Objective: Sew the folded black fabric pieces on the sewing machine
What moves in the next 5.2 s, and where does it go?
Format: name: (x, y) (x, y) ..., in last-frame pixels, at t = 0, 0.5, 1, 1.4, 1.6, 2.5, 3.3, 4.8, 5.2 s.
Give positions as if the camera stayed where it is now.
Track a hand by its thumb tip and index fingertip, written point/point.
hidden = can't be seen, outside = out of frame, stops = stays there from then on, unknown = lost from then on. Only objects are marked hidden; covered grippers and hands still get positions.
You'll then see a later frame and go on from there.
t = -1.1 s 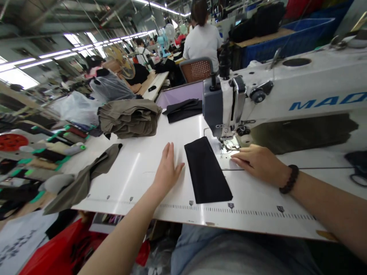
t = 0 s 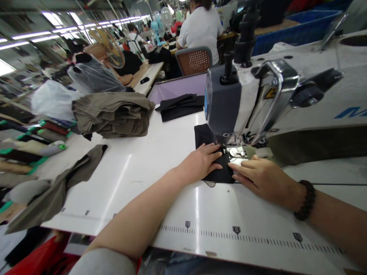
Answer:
black folded fabric piece: (213, 153) (213, 151) (213, 151) (212, 151) (212, 151) (210, 145) (205, 133) (196, 167) (194, 159)
right hand: (235, 174)/(230, 168) (235, 172)/(229, 166) (234, 171)/(229, 165) (234, 171)/(229, 165) (234, 171)/(229, 165) (234, 175)/(229, 171) (232, 169)/(228, 162) (235, 186)/(239, 189) (233, 181)/(229, 174)

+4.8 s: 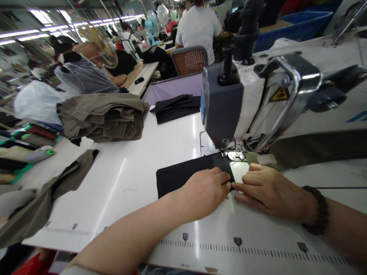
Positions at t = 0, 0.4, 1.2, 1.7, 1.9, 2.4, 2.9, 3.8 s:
black folded fabric piece: (194, 174) (190, 164) (187, 149) (187, 148) (185, 132) (181, 118) stops
left hand: (230, 193)/(225, 194) (224, 181)/(225, 180) (218, 164)/(221, 163) (218, 165)/(218, 163) (202, 155)/(206, 145) (206, 159)/(212, 155) (206, 159)/(213, 155) (208, 162)/(215, 159)
right hand: (236, 194)/(240, 196) (234, 187)/(229, 179) (230, 178)/(225, 166) (231, 179)/(226, 165) (234, 180)/(226, 168) (301, 156)/(292, 153) (300, 163)/(292, 161) (364, 164)/(335, 157)

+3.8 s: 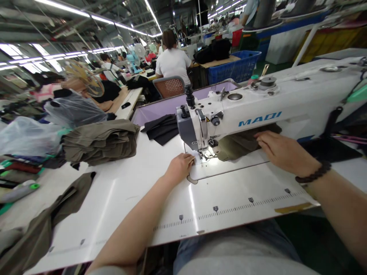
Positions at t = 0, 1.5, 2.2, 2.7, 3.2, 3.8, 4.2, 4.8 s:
black and olive layered fabric piece: (252, 140) (199, 194) (202, 183) (198, 183) stops
left hand: (191, 162)/(196, 160) (179, 214)/(189, 209) (174, 195)/(179, 200) (174, 195)/(176, 183) stops
right hand: (260, 145)/(254, 143) (232, 196)/(227, 197) (228, 188)/(228, 169) (224, 182)/(220, 176) stops

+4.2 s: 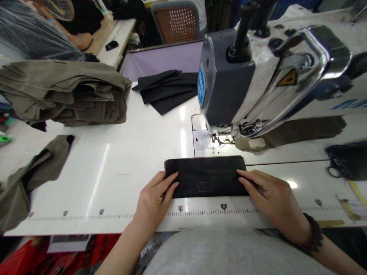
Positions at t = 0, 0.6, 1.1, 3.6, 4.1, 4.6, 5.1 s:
left hand: (175, 182)/(179, 173) (173, 182)/(177, 172) (174, 182)/(177, 172) (173, 182)/(177, 172) (175, 176)/(179, 172) (207, 183)/(199, 170) (205, 184)/(194, 159)

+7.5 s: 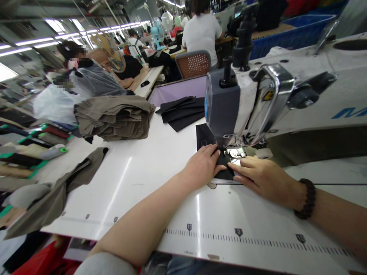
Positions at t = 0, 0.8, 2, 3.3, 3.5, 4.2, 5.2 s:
black and olive layered fabric piece: (214, 153) (212, 151) (207, 134) (195, 171) (196, 169) (196, 164) (192, 148)
left hand: (227, 167)/(220, 152) (226, 174)/(223, 173) (221, 158)/(223, 156) (228, 189)/(226, 189) (227, 189)/(228, 187) (226, 180)/(227, 178) (220, 157)/(222, 158)
right hand: (236, 175)/(229, 167) (236, 182)/(232, 178) (235, 169)/(230, 165) (236, 189)/(234, 188) (236, 187)/(235, 186) (235, 182)/(234, 180) (233, 172)/(228, 164)

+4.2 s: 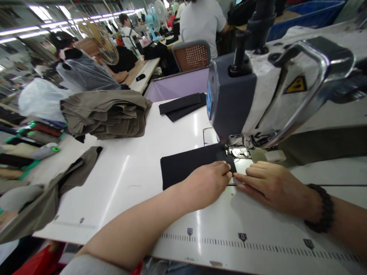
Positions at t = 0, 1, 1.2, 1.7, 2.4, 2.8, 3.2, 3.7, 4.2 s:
black and olive layered fabric piece: (196, 164) (192, 147) (193, 147) (178, 143) (208, 169) (209, 165) (213, 153) (214, 150) (214, 149)
left hand: (228, 182)/(230, 179) (222, 157)/(224, 157) (221, 159)/(223, 158) (183, 148)/(192, 132) (220, 195)/(219, 174) (220, 198)/(219, 168) (230, 172)/(222, 154) (228, 169)/(224, 151) (227, 169)/(224, 151)
right hand: (239, 184)/(237, 181) (236, 173)/(231, 163) (236, 173)/(231, 164) (239, 175)/(232, 167) (241, 180)/(230, 173) (241, 186)/(230, 178) (239, 177)/(232, 170) (237, 176)/(231, 167) (237, 175)/(230, 167)

